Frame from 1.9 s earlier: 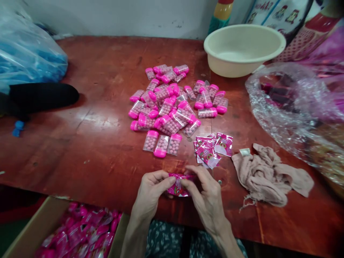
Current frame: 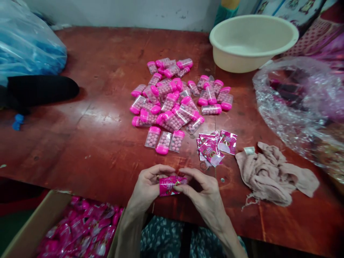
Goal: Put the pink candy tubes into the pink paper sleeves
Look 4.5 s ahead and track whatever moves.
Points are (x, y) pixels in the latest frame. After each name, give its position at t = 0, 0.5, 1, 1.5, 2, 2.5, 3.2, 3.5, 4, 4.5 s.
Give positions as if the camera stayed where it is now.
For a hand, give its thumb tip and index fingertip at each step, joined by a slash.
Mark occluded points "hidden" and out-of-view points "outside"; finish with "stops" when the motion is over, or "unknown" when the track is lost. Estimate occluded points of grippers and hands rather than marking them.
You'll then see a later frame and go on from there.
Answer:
pink printed sleeve: (172, 186) (167, 184) (174, 186) (156, 177) (150, 177) (161, 182) (167, 189) (170, 184) (164, 180) (165, 179)
clear candy tube with pink cap: (177, 141) (177, 141) (177, 141) (177, 141) (177, 166) (187, 176) (189, 160) (189, 160) (190, 166) (191, 171)
left hand: (175, 183)/(174, 175) (168, 179)/(172, 176) (177, 184)/(179, 179) (154, 176)/(157, 167) (149, 175)/(150, 167) (162, 180)/(162, 172) (174, 184)/(173, 180) (174, 181)/(175, 175) (165, 178)/(164, 168) (167, 176)/(166, 167)
right hand: (177, 184)/(177, 173) (184, 178)/(181, 173) (186, 177)/(178, 175) (178, 144)/(188, 133) (176, 174)/(175, 159) (184, 186)/(180, 171) (178, 180)/(172, 177) (185, 172)/(175, 166) (188, 168)/(187, 166) (190, 171)/(187, 171)

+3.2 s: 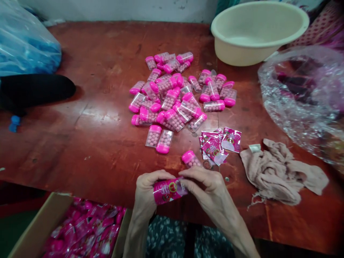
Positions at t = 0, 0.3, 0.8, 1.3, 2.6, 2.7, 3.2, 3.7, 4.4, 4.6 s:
pink printed sleeve: (170, 191) (173, 185) (167, 181) (168, 180) (172, 184) (171, 184) (172, 183) (165, 180) (175, 164) (173, 161)
clear candy tube with pink cap: (192, 161) (192, 161) (193, 166) (195, 171) (199, 182) (198, 183) (198, 184) (197, 176) (199, 172) (196, 172)
left hand: (177, 185)/(176, 181) (177, 182)/(178, 176) (168, 178)/(166, 169) (169, 177)/(168, 167) (172, 179)/(173, 172) (172, 179)/(173, 172) (173, 177)/(172, 168) (167, 174)/(166, 167) (152, 159)/(172, 156) (174, 158)/(179, 155)
right hand: (181, 181)/(175, 178) (189, 172)/(177, 166) (191, 168)/(190, 166) (194, 172)/(190, 171) (192, 187)/(185, 178) (192, 189)/(183, 177) (192, 193)/(184, 174) (191, 181)/(184, 164) (194, 179)/(190, 159) (190, 176)/(187, 155)

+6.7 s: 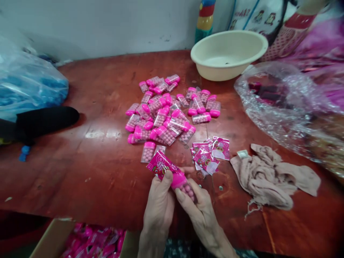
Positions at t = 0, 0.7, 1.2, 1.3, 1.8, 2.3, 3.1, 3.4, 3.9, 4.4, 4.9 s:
pink printed sleeve: (163, 168) (145, 175) (171, 197) (173, 194) (181, 186) (174, 191) (172, 189) (173, 185) (165, 183) (168, 187) (170, 186)
clear candy tube with pink cap: (184, 187) (195, 185) (196, 175) (196, 175) (196, 175) (196, 175) (196, 175) (196, 175) (202, 183) (191, 197) (192, 197)
left hand: (172, 168)/(184, 173) (154, 166)/(176, 166) (184, 188)/(193, 173) (183, 190)/(186, 173) (177, 188)/(176, 190) (170, 184)/(170, 180) (171, 185)/(170, 184) (165, 178)/(164, 178) (157, 180)/(158, 177) (164, 178)/(166, 173) (164, 179)/(168, 174)
right hand: (176, 191)/(173, 194) (194, 191)/(193, 198) (187, 191)/(184, 197) (190, 186)/(188, 199) (192, 184)/(190, 194) (200, 181)/(192, 200) (183, 194)/(175, 196) (200, 188)/(193, 173) (196, 186)/(198, 173) (184, 207)/(183, 186) (185, 204)/(179, 182)

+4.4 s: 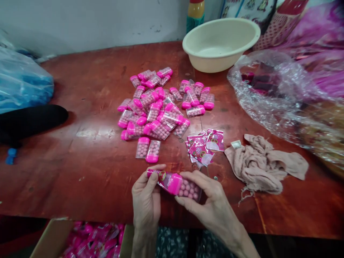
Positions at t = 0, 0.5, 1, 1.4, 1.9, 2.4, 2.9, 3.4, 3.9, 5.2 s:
pink printed sleeve: (163, 180) (164, 179) (165, 178) (165, 177) (162, 175) (163, 177) (165, 176) (162, 177) (167, 178) (177, 171)
clear candy tube with pink cap: (185, 188) (186, 188) (185, 186) (187, 183) (186, 183) (188, 191) (189, 192) (187, 193) (190, 194) (177, 197)
left hand: (158, 171)/(160, 167) (157, 172)/(162, 167) (161, 171)/(164, 164) (165, 173)/(163, 165) (166, 171)/(173, 166) (167, 174)/(178, 169) (182, 182)/(186, 176) (176, 182)/(182, 174) (178, 184)/(191, 181) (187, 186)/(178, 178)
right hand: (179, 198)/(177, 178) (179, 196)/(173, 174) (179, 186)/(172, 175) (179, 186)/(175, 175) (175, 185)/(177, 178) (179, 191)/(176, 191) (179, 194)/(176, 190) (176, 196)/(172, 193) (179, 198)/(176, 195) (189, 182)/(181, 193)

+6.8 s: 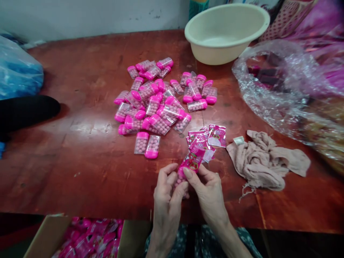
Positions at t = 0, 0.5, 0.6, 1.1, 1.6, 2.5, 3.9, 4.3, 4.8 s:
pink printed sleeve: (193, 160) (199, 161) (197, 163) (192, 161) (176, 157) (166, 162) (189, 179) (183, 178) (153, 158)
clear candy tube with pink cap: (182, 182) (187, 184) (186, 185) (185, 180) (181, 182) (175, 183) (178, 203) (174, 200) (162, 179)
left hand: (186, 179)/(178, 168) (191, 184)/(180, 164) (190, 182)/(178, 163) (184, 173)/(176, 163) (174, 167)/(174, 171) (169, 170)/(180, 163) (181, 180)/(193, 202) (176, 179)/(186, 196) (156, 171)/(162, 162)
right hand: (185, 169)/(183, 172) (182, 172)/(186, 180) (182, 172)/(186, 178) (184, 174)/(179, 173) (177, 179)/(175, 178) (175, 189)/(164, 192) (192, 163)/(198, 172) (186, 168)/(196, 176) (165, 197)/(163, 198)

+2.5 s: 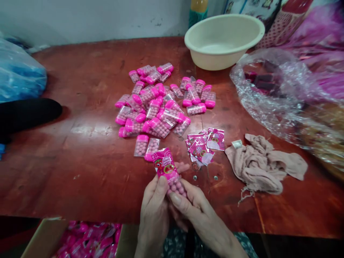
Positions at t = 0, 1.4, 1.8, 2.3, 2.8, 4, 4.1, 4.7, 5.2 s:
pink printed sleeve: (165, 166) (187, 182) (181, 181) (152, 161) (153, 166) (159, 170) (158, 169) (31, 240) hidden
clear candy tube with pink cap: (174, 186) (177, 206) (172, 203) (161, 182) (162, 185) (161, 175) (160, 174) (38, 239) hidden
left hand: (168, 173)/(179, 167) (180, 183)/(192, 206) (175, 182)/(185, 200) (155, 174)/(162, 165) (158, 173)/(172, 173) (164, 175)/(177, 170) (163, 174)/(177, 171) (82, 213)/(102, 202) (152, 200)/(153, 194)
right hand: (174, 192)/(163, 195) (191, 166)/(197, 175) (185, 172)/(195, 180) (164, 200)/(162, 201) (167, 195)/(164, 202) (167, 182)/(167, 194) (166, 184)/(166, 194) (234, 181)/(240, 166) (251, 164)/(248, 165)

